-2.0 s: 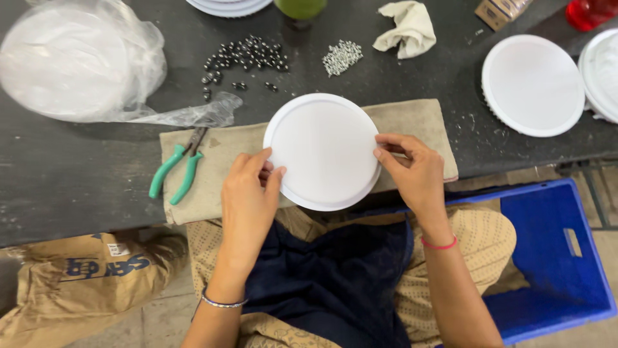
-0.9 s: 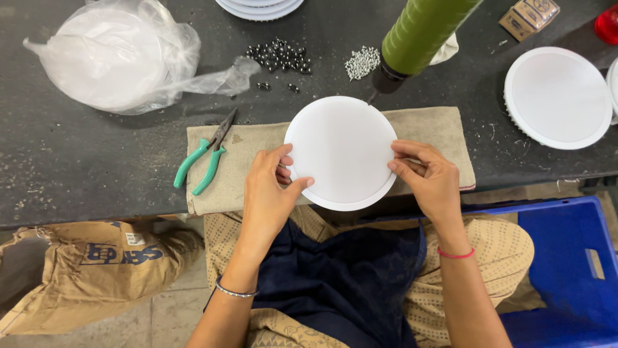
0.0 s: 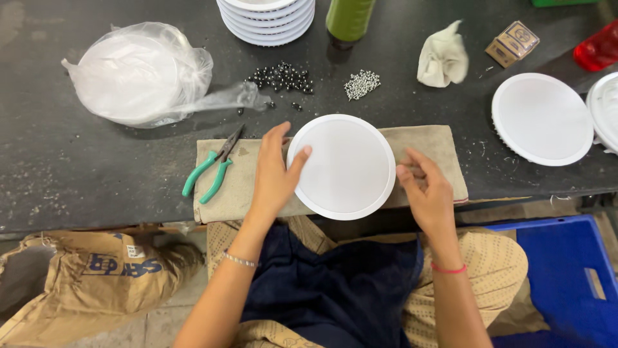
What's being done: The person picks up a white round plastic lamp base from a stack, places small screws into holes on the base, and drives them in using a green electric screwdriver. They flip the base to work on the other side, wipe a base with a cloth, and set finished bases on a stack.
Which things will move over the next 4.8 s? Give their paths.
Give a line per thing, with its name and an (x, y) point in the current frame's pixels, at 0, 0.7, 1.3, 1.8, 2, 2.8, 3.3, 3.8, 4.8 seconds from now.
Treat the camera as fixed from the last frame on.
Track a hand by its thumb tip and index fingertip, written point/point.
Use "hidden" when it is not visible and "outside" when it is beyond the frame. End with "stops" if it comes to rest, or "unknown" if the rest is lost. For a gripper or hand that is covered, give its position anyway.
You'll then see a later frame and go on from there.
white round plastic lamp base: (341, 166) (342, 170) (332, 210) (327, 214) (325, 215) (326, 216) (327, 216) (327, 215) (309, 168)
left hand: (308, 149)/(287, 124) (325, 181)/(316, 142) (321, 231)/(331, 214) (314, 236)/(326, 220) (317, 239)/(323, 223) (320, 241)/(324, 224) (321, 242)/(326, 225) (315, 237)/(326, 226) (290, 174)/(282, 155)
right hand: (400, 168)/(409, 148) (372, 188)/(404, 149) (350, 227)/(348, 203) (344, 233)/(345, 209) (342, 235)/(343, 211) (342, 237)/(344, 211) (344, 235)/(345, 209) (345, 235)/(347, 209) (320, 193)/(378, 150)

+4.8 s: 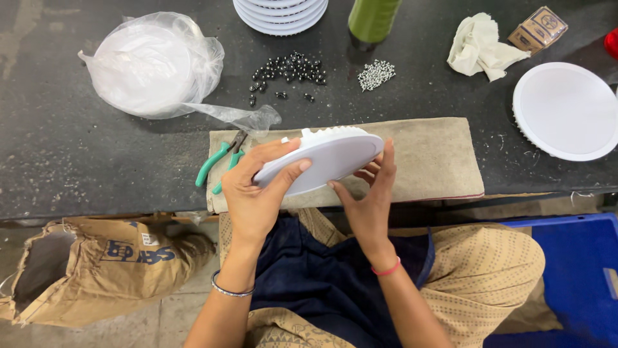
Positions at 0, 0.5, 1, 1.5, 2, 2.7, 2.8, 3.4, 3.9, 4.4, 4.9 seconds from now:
white round plastic lamp base: (321, 160) (352, 168) (359, 185) (356, 185) (356, 184) (353, 196) (350, 196) (344, 192) (358, 186) (354, 183) (362, 183)
green electric screwdriver: (373, 19) (373, 19) (373, 19) (373, 19) (373, 19) (373, 19) (373, 19) (373, 19) (373, 19) outside (572, 125)
small silver screw: hidden hidden hidden hidden hidden hidden hidden (353, 195) (361, 188) (356, 186) (362, 184)
left hand: (302, 166)/(294, 146) (339, 183)/(339, 162) (347, 200)/(355, 181) (344, 201)/(351, 181) (346, 198)/(351, 180) (346, 215)/(350, 179) (348, 213)/(350, 176) (349, 206)/(342, 165) (348, 199)/(349, 179) (347, 197)/(352, 174) (348, 195)/(355, 175)
right hand: (332, 186)/(391, 143) (407, 175)/(407, 152) (371, 89)/(370, 83) (368, 95)/(367, 89) (365, 95)/(363, 93) (407, 219)/(377, 197) (409, 220)/(371, 198) (385, 214)/(379, 201) (395, 169)/(380, 154) outside (534, 111)/(498, 145)

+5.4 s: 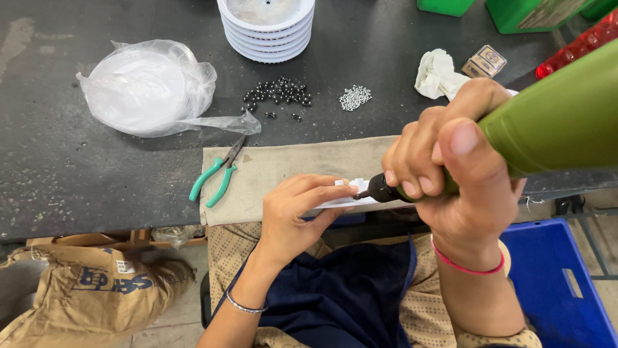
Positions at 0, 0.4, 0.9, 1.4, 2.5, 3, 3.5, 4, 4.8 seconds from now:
white round plastic lamp base: (355, 195) (356, 194) (347, 189) (346, 194) (322, 178) (339, 200) (321, 177) (342, 187) (346, 204)
green electric screwdriver: (512, 135) (512, 136) (502, 138) (496, 55) (308, 1) stops
left hand: (343, 208)/(350, 188) (342, 207)/(352, 186) (340, 200)/(330, 152) (340, 209)/(338, 173) (277, 186)/(274, 165) (331, 211)/(340, 188) (306, 182)/(298, 162) (322, 197)/(323, 177) (324, 215)/(331, 204)
right hand: (459, 127)/(452, 160) (453, 131)/(448, 162) (432, 120)/(437, 139) (428, 65)/(434, 102) (339, 197)/(362, 172) (351, 206)/(368, 171) (334, 204)/(382, 157) (344, 195)/(372, 183) (363, 201)/(373, 196)

